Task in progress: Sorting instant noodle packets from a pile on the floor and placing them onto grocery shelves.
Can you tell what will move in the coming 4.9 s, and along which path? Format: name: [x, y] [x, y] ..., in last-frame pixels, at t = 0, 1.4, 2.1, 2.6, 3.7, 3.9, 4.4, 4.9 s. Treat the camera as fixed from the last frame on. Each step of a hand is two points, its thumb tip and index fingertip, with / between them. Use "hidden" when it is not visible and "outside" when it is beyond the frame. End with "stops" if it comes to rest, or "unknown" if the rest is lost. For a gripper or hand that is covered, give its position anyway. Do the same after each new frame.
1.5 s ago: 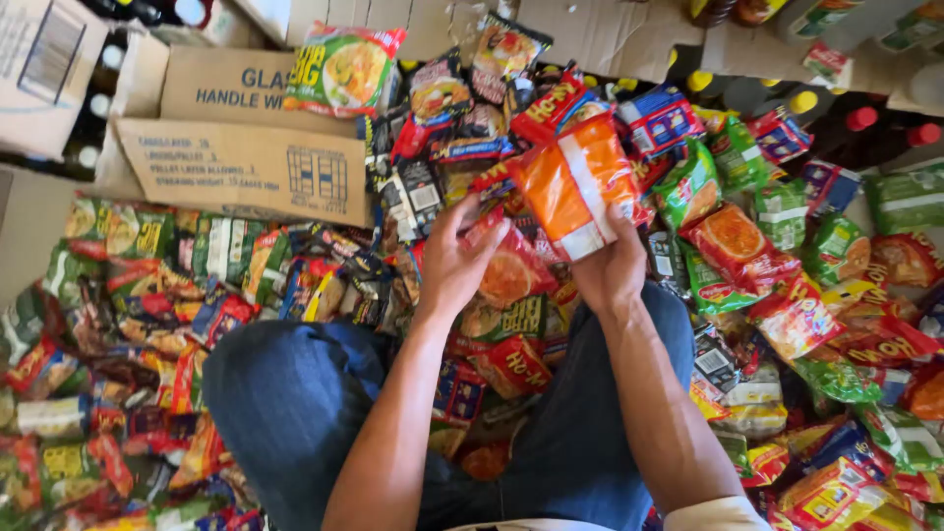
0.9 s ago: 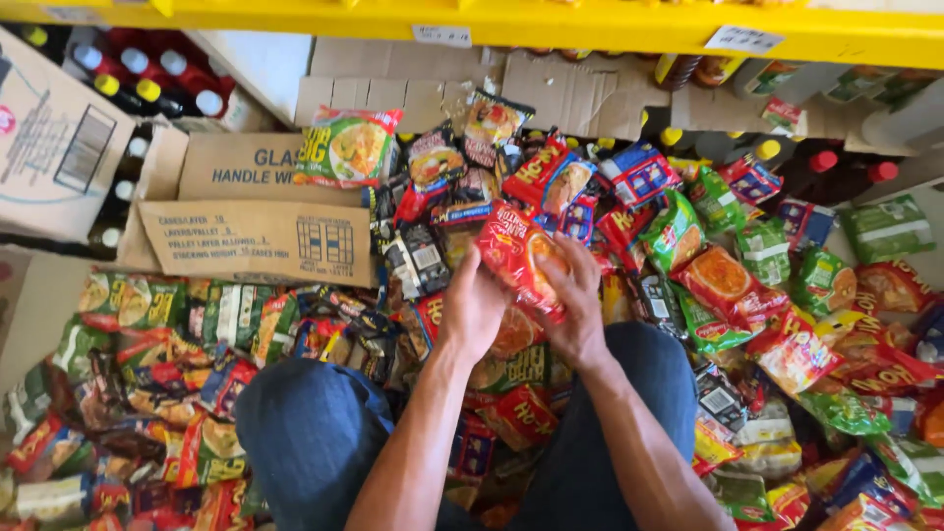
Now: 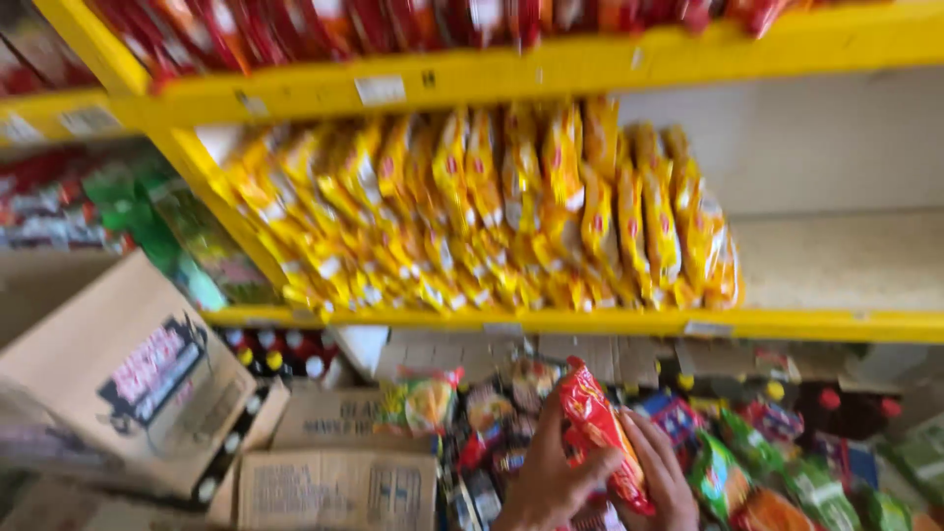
red-orange pancit canton noodle packet: [602, 435] outside outside hidden hidden hidden hidden outside
left hand: [611, 451]/[577, 376] outside outside outside outside outside outside outside
right hand: [608, 474]/[628, 418] outside outside outside outside outside outside outside

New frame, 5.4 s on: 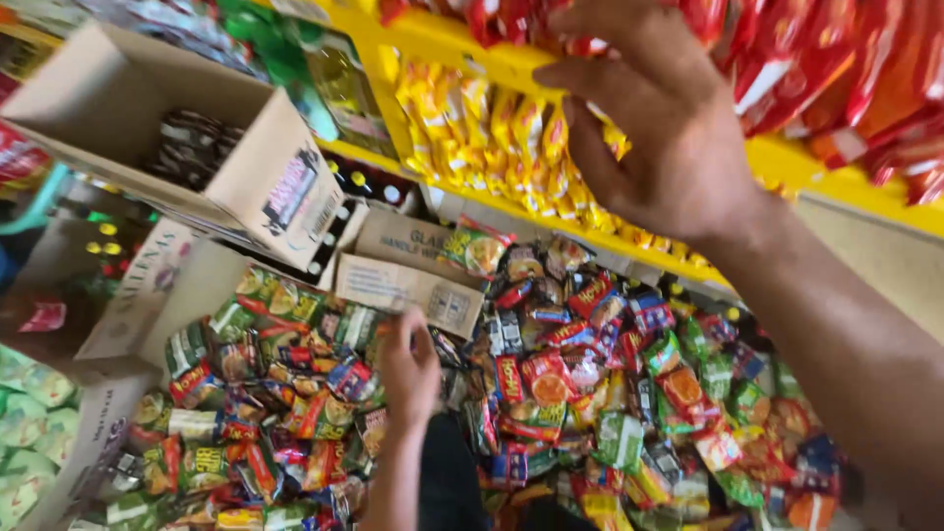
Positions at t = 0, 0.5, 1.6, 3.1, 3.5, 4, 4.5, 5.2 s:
red-orange pancit canton noodle packet: [547, 381] [547, 381] [535, 392] [668, 385] [808, 394] outside hidden outside
left hand: [423, 324]/[424, 315] [506, 402]/[505, 398] [535, 371]/[524, 380] [618, 363]/[605, 331] [720, 357]/[696, 294] outside unknown
right hand: [589, 103]/[558, 78] [534, 250]/[526, 236] [549, 392]/[547, 392] [709, 394]/[696, 392] [891, 413]/[832, 377] outside unknown

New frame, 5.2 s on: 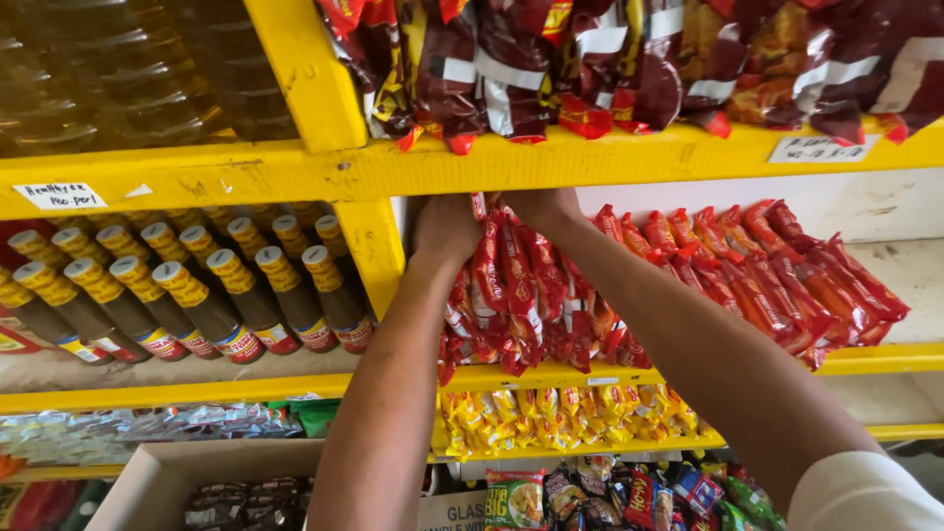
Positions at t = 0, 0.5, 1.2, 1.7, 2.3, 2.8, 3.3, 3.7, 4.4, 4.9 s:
red-orange pancit canton noodle packet: [488, 207] [485, 206] [480, 204] [468, 207] [448, 210] hidden hidden hidden hidden hidden
left hand: [469, 215]/[468, 194] [462, 220]/[459, 203] [459, 221]/[455, 198] [456, 218]/[455, 198] [441, 236]/[441, 215] [441, 445]/[429, 418] outside outside outside outside
right hand: [497, 188]/[496, 172] [474, 194]/[476, 182] [481, 213]/[478, 192] [477, 203]/[473, 200] [482, 223]/[479, 210] [475, 390]/[450, 388] outside outside outside outside

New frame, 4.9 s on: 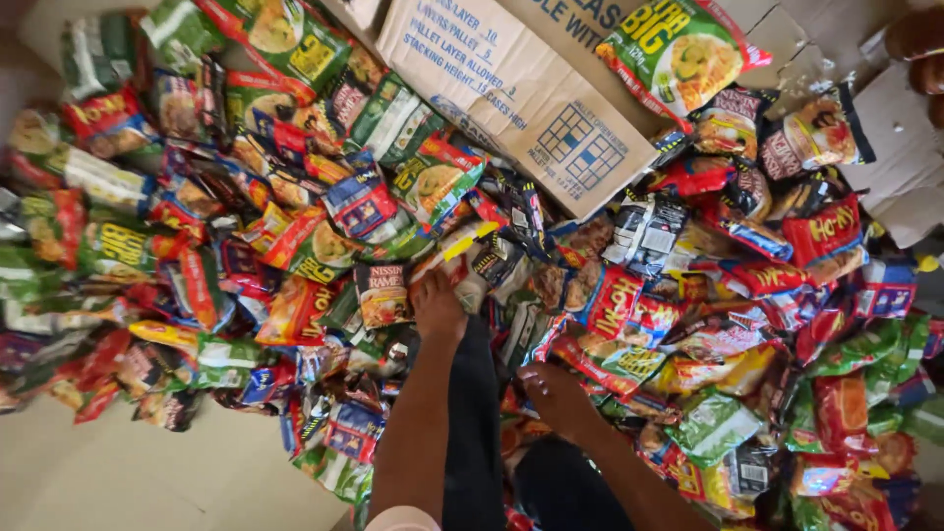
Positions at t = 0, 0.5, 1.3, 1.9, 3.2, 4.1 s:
red-orange pancit canton noodle packet: [440, 270] [439, 275] [681, 420] hidden hidden hidden
left hand: [452, 297]/[438, 269] [439, 292]/[428, 277] [603, 351]/[606, 338] unknown
right hand: [529, 385]/[522, 372] [527, 362]/[525, 352] [638, 408]/[645, 415] unknown

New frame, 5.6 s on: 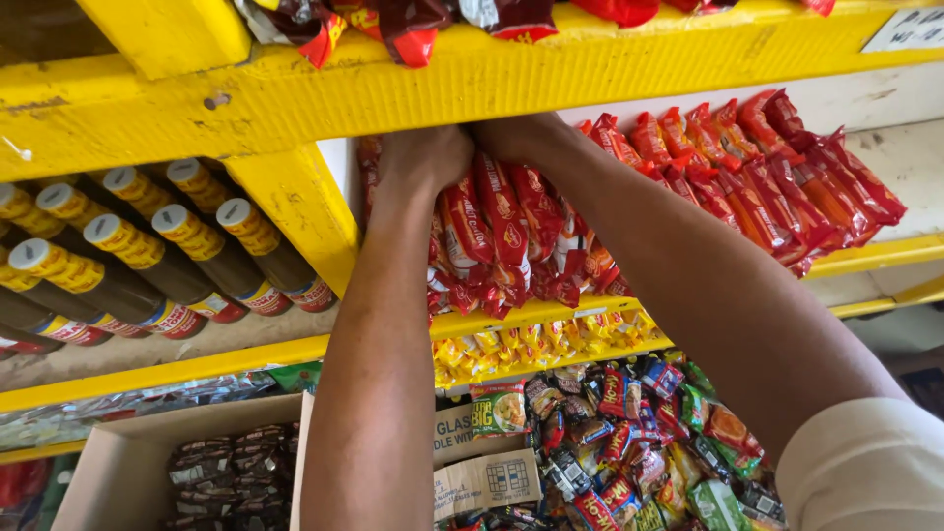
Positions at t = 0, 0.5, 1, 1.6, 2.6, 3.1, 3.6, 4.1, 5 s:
left hand: [451, 131]/[453, 110] [436, 140]/[439, 126] [413, 146]/[409, 112] [487, 334]/[464, 178] [508, 274]/[490, 190] [507, 276]/[483, 185] [513, 294]/[474, 189] [499, 270]/[456, 193] outside
right hand: [460, 123]/[459, 114] [449, 115]/[452, 109] [429, 140]/[425, 129] [557, 304]/[515, 161] [553, 180]/[548, 175] [513, 253]/[511, 188] [525, 257]/[513, 193] [518, 259]/[507, 194] [480, 487]/[463, 472]

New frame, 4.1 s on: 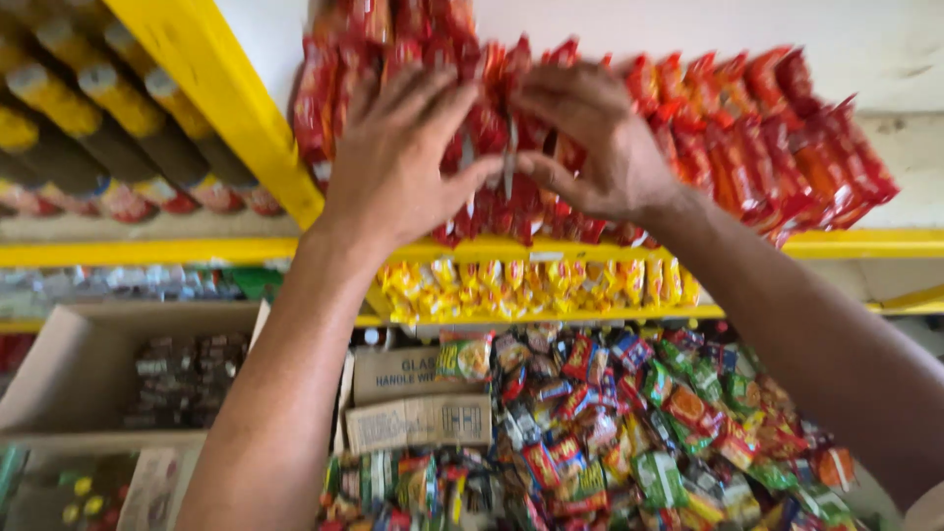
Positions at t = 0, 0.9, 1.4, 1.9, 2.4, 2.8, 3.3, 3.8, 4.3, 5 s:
left hand: [499, 177]/[468, 86] [485, 467]/[476, 474] [467, 496]/[464, 493] [509, 484]/[491, 468] [557, 465]/[537, 447] [554, 476]/[533, 455] [518, 497]/[503, 485] [502, 522]/[487, 508] outside [546, 507]/[545, 504]
right hand: [521, 168]/[522, 96] [449, 403]/[436, 386] [457, 466]/[453, 461] [498, 464]/[474, 476] [520, 464]/[506, 467] [494, 481]/[479, 484] [510, 515]/[497, 510] [511, 516]/[504, 512] [511, 488]/[505, 483] [599, 471]/[594, 472]

